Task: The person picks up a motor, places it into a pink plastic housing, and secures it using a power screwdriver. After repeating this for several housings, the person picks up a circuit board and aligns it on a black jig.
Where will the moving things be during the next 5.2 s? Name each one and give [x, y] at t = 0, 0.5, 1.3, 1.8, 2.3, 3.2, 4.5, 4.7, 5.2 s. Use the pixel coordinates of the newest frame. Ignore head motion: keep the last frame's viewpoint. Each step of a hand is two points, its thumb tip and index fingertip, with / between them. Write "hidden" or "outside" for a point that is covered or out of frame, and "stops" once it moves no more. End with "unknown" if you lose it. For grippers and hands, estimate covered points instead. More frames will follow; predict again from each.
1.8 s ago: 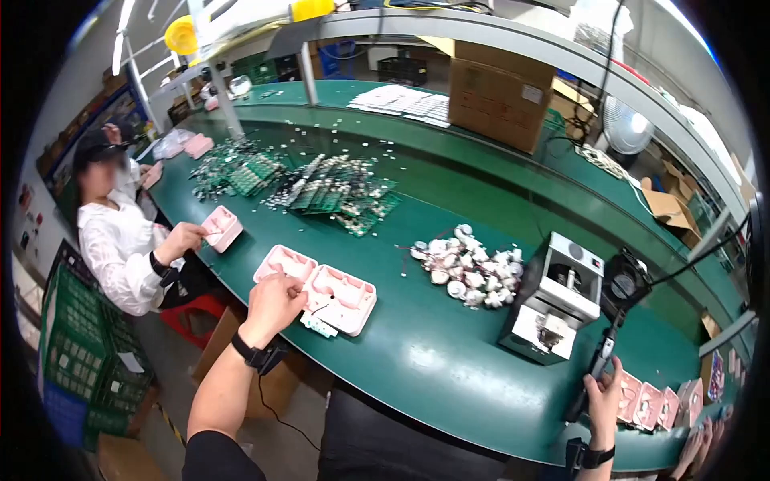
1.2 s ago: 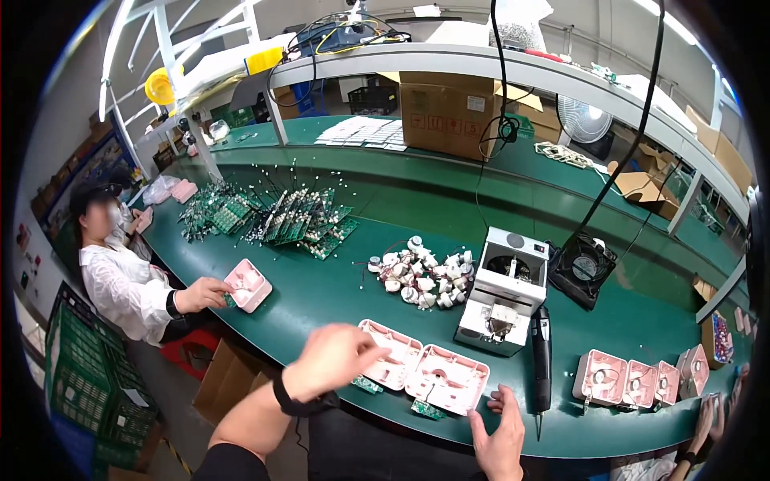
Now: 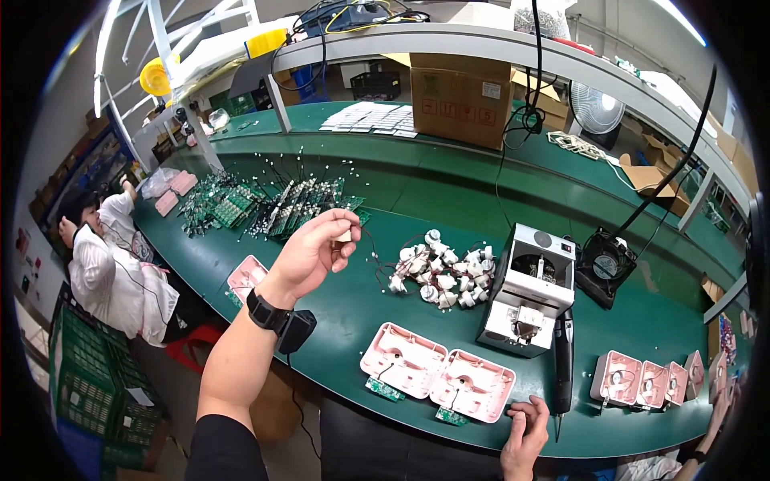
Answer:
small white motor with wires: [343, 234] [335, 220] [276, 340] [403, 449] [438, 454] hidden [465, 384] stops
small white motor with wires: [396, 285] [343, 304] [332, 314] [332, 314] [332, 314] [332, 314] [373, 407] [376, 410] [365, 402]
left hand: [343, 222]/[355, 221] [340, 222]/[334, 237] [284, 318]/[287, 318] [419, 463]/[433, 420] [430, 437]/[454, 443] [335, 328]/[334, 307] [378, 420]/[377, 382] [378, 419]/[392, 393] [360, 395]/[386, 385]
right hand: [520, 414]/[532, 397] [523, 417]/[532, 401] [534, 433]/[551, 415] [408, 445]/[414, 430] [444, 452]/[454, 437] [467, 392]/[463, 379] [388, 416]/[395, 416] [394, 428]/[399, 423] [384, 417]/[382, 401]

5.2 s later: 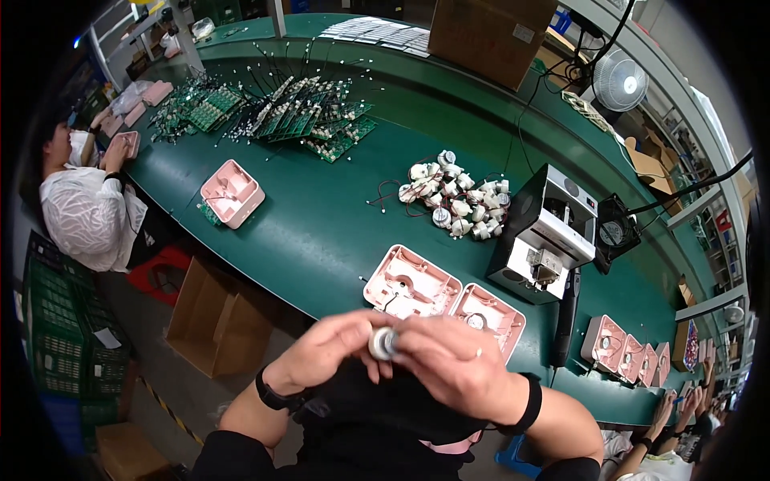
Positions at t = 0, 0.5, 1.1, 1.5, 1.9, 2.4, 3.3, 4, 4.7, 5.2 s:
black power screwdriver: [565, 319] [565, 319] [565, 319] [563, 314] [659, 297] [626, 270] [601, 344] [606, 353] [601, 359] [603, 365]
small white motor with wires: [385, 344] [387, 280] [408, 283] [407, 293] stops
left hand: [371, 333]/[398, 321] [371, 284]/[380, 260] [402, 282]/[400, 235] [391, 289]/[386, 248] [397, 296]/[395, 246] [443, 350]/[476, 325] [461, 346]/[470, 338] [466, 318]/[470, 312] [468, 336]/[483, 325] [459, 323]/[471, 316]
right hand: [402, 361]/[406, 343] [415, 308]/[398, 284] [579, 307]/[593, 288] [556, 300]/[564, 300] [676, 271]/[663, 263] [624, 236]/[622, 232] [603, 330]/[606, 311] [600, 337]/[612, 320] [597, 344]/[609, 327] [597, 353]/[612, 335]

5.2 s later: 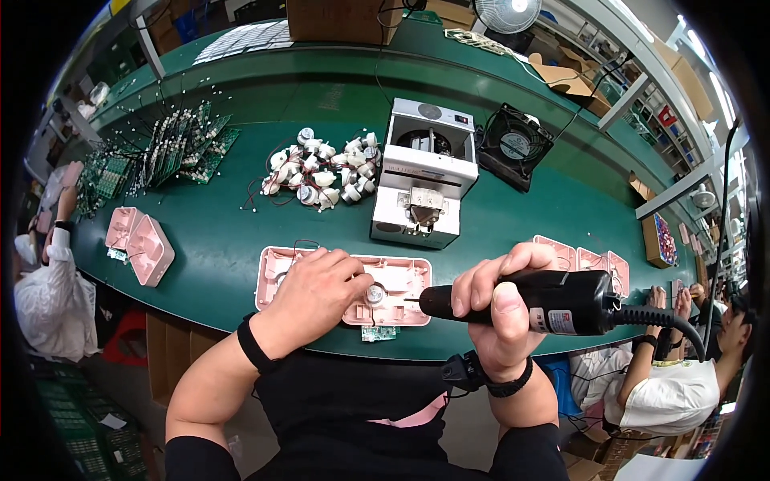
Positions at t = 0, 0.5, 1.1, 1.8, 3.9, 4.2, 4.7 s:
black power screwdriver: [517, 302] [512, 303] [446, 286] [517, 178] [489, 208] [379, 275] [353, 270]
left hand: [355, 294]/[363, 283] [368, 296]/[371, 279] [368, 303]/[372, 285] [360, 324]/[359, 288] [316, 291]/[300, 249] [328, 297]/[313, 253] [330, 299]/[313, 255]
right hand: [488, 291]/[514, 260] [479, 296]/[506, 263] [395, 274]/[423, 248] [500, 126]/[508, 117] [477, 154]/[480, 151] [364, 253]/[385, 219] [309, 270]/[343, 238]

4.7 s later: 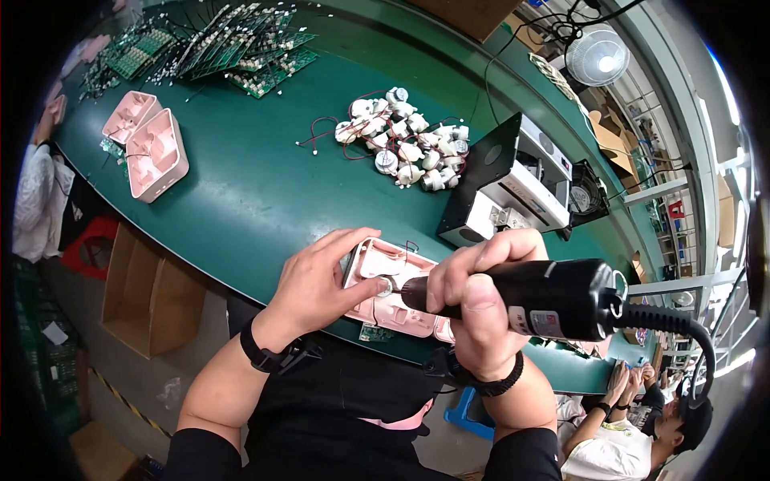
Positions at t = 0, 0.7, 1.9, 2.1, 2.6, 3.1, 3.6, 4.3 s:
black power screwdriver: [508, 297] [492, 271] [454, 290] [448, 282] [545, 253] [234, 161] [258, 174] [383, 253]
pink plastic housing: [448, 322] [448, 322] [448, 322] [448, 322] [448, 322] [480, 312] [563, 311] [613, 317]
pink plastic housing: [392, 286] [392, 286] [392, 286] [392, 286] [392, 286] [392, 283] [501, 297] [588, 306]
small white motor with wires: [384, 285] [384, 285] hidden hidden hidden [366, 275] [484, 293] hidden
left hand: [378, 288]/[374, 234] [368, 284]/[362, 233] [382, 298]/[378, 233] [382, 300]/[377, 230] [393, 325]/[391, 244] [278, 250]/[282, 234] [290, 256]/[288, 238] [355, 327]/[346, 304]
right hand: [461, 282]/[488, 253] [439, 276]/[472, 243] [406, 285]/[443, 241] [399, 272]/[435, 237] [496, 199]/[487, 179] [432, 303]/[448, 320] [526, 306]/[527, 317] [602, 315]/[604, 312]

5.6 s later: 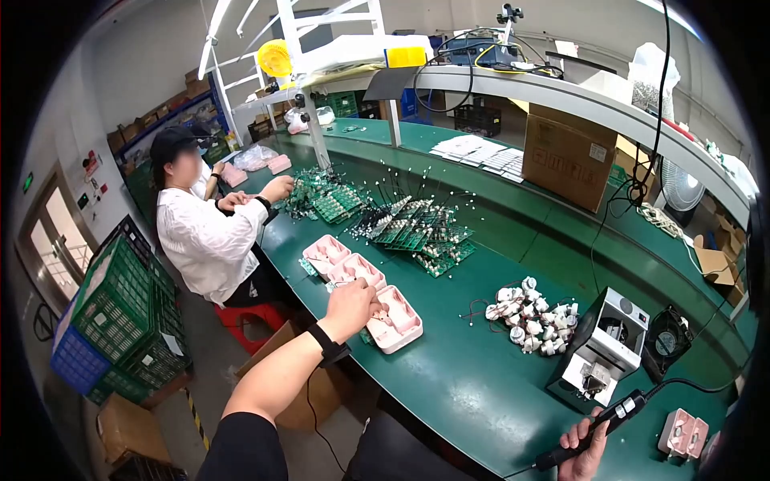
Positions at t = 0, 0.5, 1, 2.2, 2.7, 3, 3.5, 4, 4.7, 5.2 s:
black power screwdriver: [592, 432] [594, 430] [526, 439] [639, 457] [665, 347] [673, 378] [685, 417] [702, 430] [677, 454] hidden
pink plastic housing: [392, 319] [386, 315] [434, 354] [546, 427] stops
pink plastic housing: [357, 274] [357, 274] [392, 315] [494, 392] stops
pink plastic housing: [326, 255] [330, 252] [357, 283] [452, 354] [443, 357] stops
small white motor with wires: hidden hidden hidden hidden hidden hidden [503, 293] [509, 279] [424, 238] [462, 268]
left hand: [381, 310]/[373, 299] [345, 273]/[331, 259] [362, 307]/[361, 298] [467, 404]/[469, 379] [511, 446]/[544, 421] [508, 434]/[534, 403] [504, 287]/[500, 281] [509, 285]/[515, 273] [414, 243]/[421, 229] [448, 261]/[457, 257]
right hand: [601, 422]/[596, 413] [610, 424]/[596, 411] [511, 434]/[510, 431] [627, 449]/[635, 435] [661, 319]/[660, 325] [679, 354]/[680, 346] [711, 409]/[706, 385] unknown

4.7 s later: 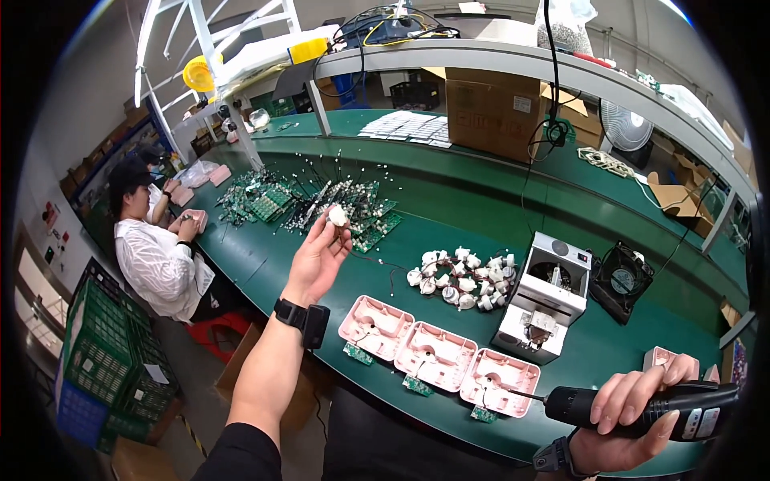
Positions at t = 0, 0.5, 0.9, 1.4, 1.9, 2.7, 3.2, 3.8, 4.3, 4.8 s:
black power screwdriver: [640, 410] [666, 417] [658, 415] [645, 382] [601, 386] [552, 358] [601, 296] [536, 357] [531, 362] [547, 376]
small white motor with wires: [338, 216] [384, 238] [426, 251] [484, 388] hidden hidden [491, 380] stops
left hand: [328, 223]/[335, 208] [368, 234]/[379, 228] [417, 252]/[427, 244] [477, 398]/[491, 383] [484, 393]/[499, 375] [489, 392]/[496, 375] [468, 404]/[491, 351] [472, 405]/[494, 351] [471, 406]/[494, 350] [470, 397]/[471, 378]
right hand: [677, 414]/[678, 369] [687, 450]/[697, 385] [692, 430]/[696, 379] [698, 385]/[683, 335] [586, 379]/[604, 353] [523, 351]/[546, 336] [592, 273]/[599, 266] [504, 345]/[528, 328] [493, 353]/[522, 332] [558, 373]/[569, 339]

